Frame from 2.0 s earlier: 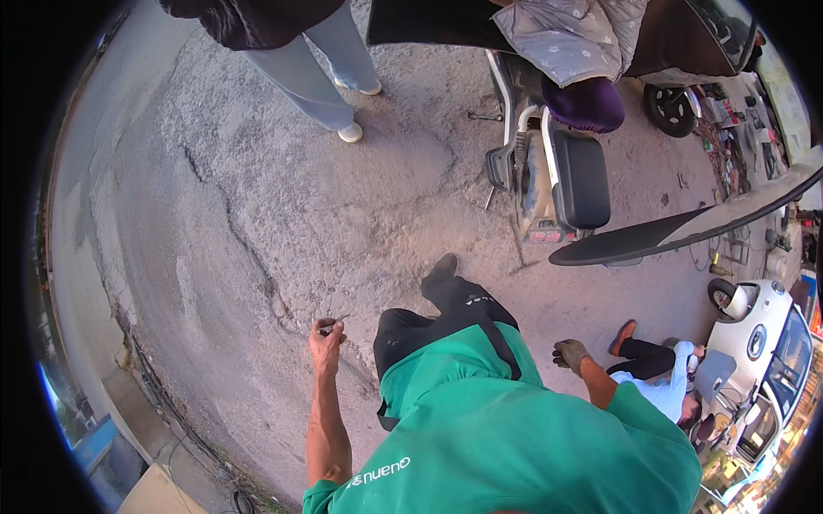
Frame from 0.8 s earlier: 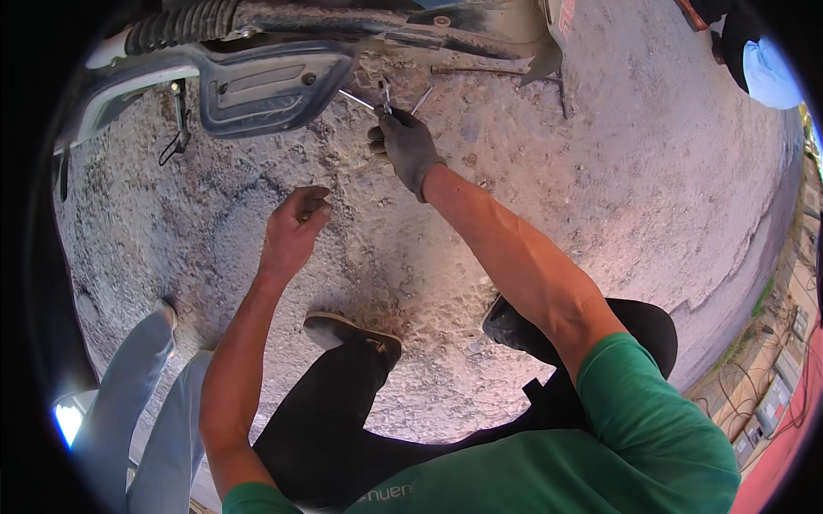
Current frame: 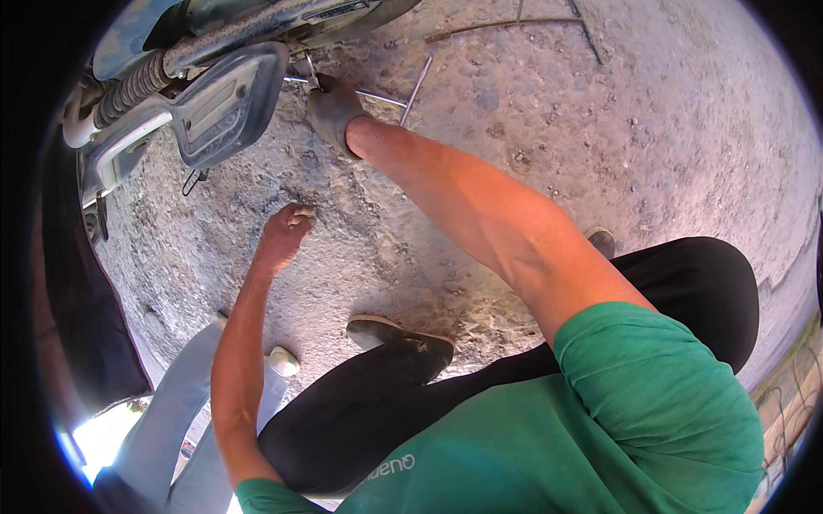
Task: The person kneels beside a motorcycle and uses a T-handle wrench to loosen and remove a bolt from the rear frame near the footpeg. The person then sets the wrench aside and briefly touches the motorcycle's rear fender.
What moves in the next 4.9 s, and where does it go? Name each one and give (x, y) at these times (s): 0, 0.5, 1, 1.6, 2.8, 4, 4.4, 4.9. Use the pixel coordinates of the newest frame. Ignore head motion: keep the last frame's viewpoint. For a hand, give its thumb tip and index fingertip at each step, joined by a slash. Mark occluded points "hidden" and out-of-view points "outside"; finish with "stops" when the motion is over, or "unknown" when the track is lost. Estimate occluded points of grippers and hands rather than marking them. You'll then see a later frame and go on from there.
silver combination wrench: (315, 85) (312, 81) (313, 77) (310, 74) (343, 45) (310, 87) stops
left hand: (311, 221)/(310, 214) (304, 222)/(304, 216) (302, 218)/(302, 213) (300, 216)/(299, 209) stops
right hand: (316, 95)/(308, 81) (316, 93)/(318, 69) (309, 92)/(319, 86) (304, 94)/(310, 84) (316, 21)/(301, 37) (308, 114)/(322, 91) (302, 109)/(314, 90) (305, 114)/(319, 102)

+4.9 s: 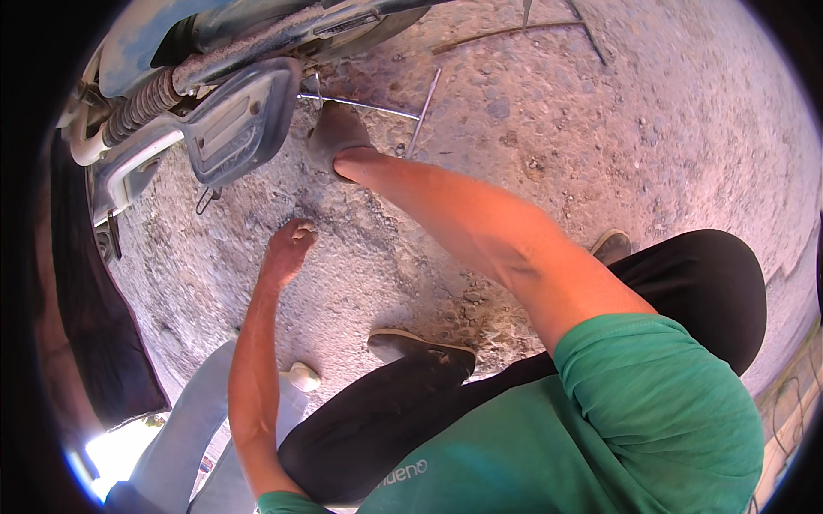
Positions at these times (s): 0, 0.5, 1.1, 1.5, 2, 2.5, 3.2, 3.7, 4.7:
silver combination wrench: (320, 98) (318, 94) (358, 64) (337, 103) (323, 106) (322, 103) (317, 105) (315, 104) (350, 65)
right hand: (317, 131)/(330, 118) (313, 130)/(321, 126) (330, 48)/(321, 60) (330, 121)/(320, 105) (321, 130)/(314, 107) (316, 124)/(315, 94) (315, 128)/(326, 94) (314, 129)/(328, 97) (351, 52)/(349, 65)

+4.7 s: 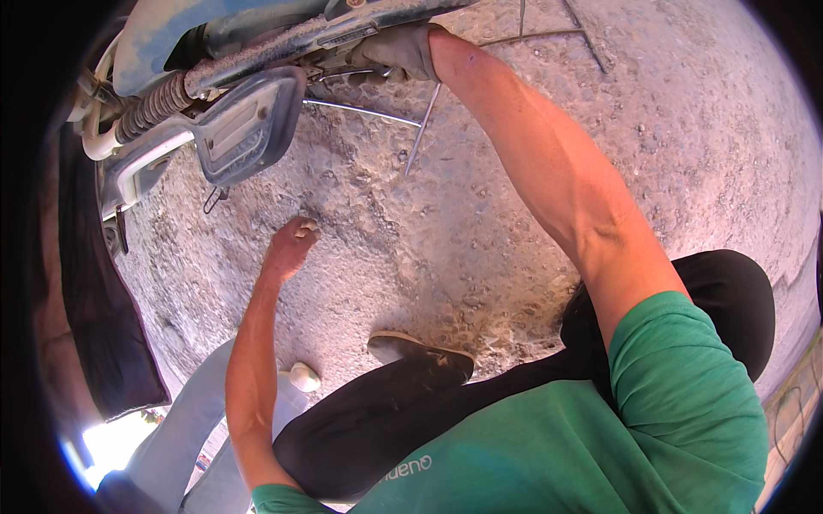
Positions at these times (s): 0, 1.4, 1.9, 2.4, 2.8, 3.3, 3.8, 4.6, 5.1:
silver combination wrench: (355, 72) (396, 128) stops
left hand: (316, 234)/(312, 227) (335, 196)/(308, 174) (339, 201)/(308, 177) (339, 198)/(309, 175) (339, 198)/(309, 174) (340, 198)/(310, 174) (339, 198)/(310, 174) (338, 197)/(309, 174) (318, 170)/(286, 156)
right hand: (356, 60)/(354, 72) (314, 74)/(309, 88) (310, 71)/(311, 84) (314, 73)/(307, 85) (311, 68)/(307, 88) (309, 70)/(304, 87) (312, 74)/(308, 84) (316, 70)/(309, 77) (316, 73)/(308, 89)

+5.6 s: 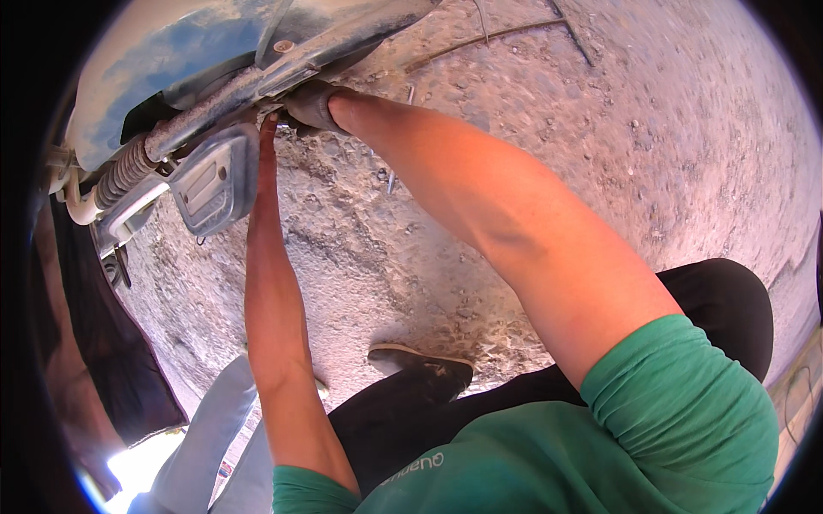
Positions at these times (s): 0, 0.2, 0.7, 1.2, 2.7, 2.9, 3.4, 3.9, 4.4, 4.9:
silver combination wrench: (372, 147) (372, 147) (372, 147) (411, 151) (302, 146) (298, 135) (294, 129) (300, 136) (304, 145) (311, 117)
left hand: (276, 119)/(240, 112) (280, 111)/(244, 102) (270, 118)/(248, 106) (304, 143)/(286, 137) (316, 205)/(283, 204) unknown
right hand: (273, 98)/(274, 112) (280, 99)/(278, 109) (273, 100)/(272, 108) (355, 123)/(364, 116) (295, 149)/(308, 132) (298, 150)/(306, 131) (295, 151)/(302, 137) (295, 150)/(299, 142) (302, 154)/(310, 151) (293, 108)/(292, 118)

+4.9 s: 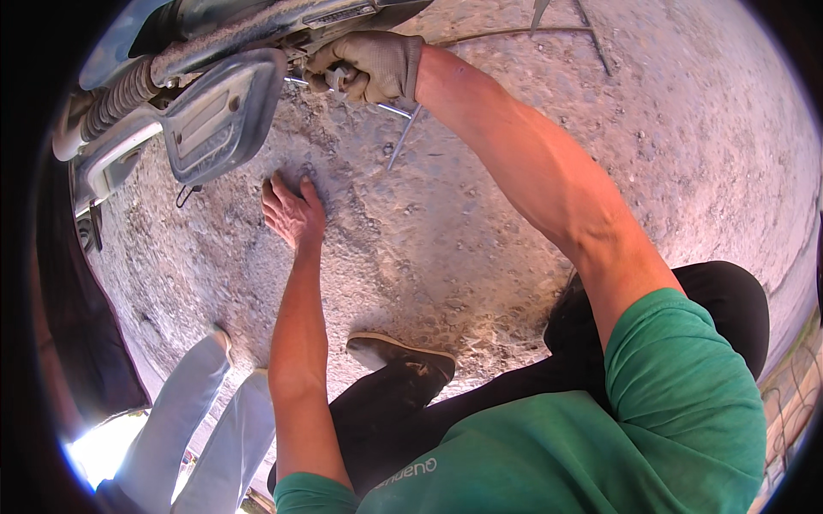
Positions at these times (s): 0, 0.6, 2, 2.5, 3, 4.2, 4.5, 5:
silver combination wrench: (331, 75) (327, 42) (300, 107) (303, 100) (303, 104) (310, 123) (303, 106) (303, 105)
right hand: (310, 65)/(307, 75) outside/(313, 7) (295, 117)/(306, 106) (297, 111)/(305, 97) (294, 115)/(300, 112) (299, 131)/(303, 137) (296, 113)/(303, 113) (292, 128)/(298, 127)

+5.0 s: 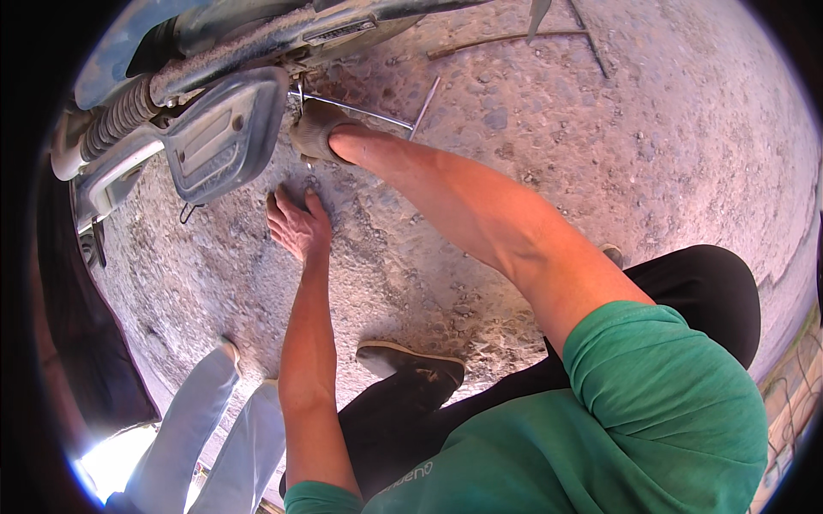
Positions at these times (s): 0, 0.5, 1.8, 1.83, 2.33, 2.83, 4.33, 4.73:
right hand: (294, 140)/(300, 139) (309, 159)/(310, 145) (280, 93)/(271, 105) (283, 100)/(276, 115) (310, 130)/(314, 125) (295, 126)/(300, 127) (284, 111)/(280, 125) (295, 132)/(303, 147)

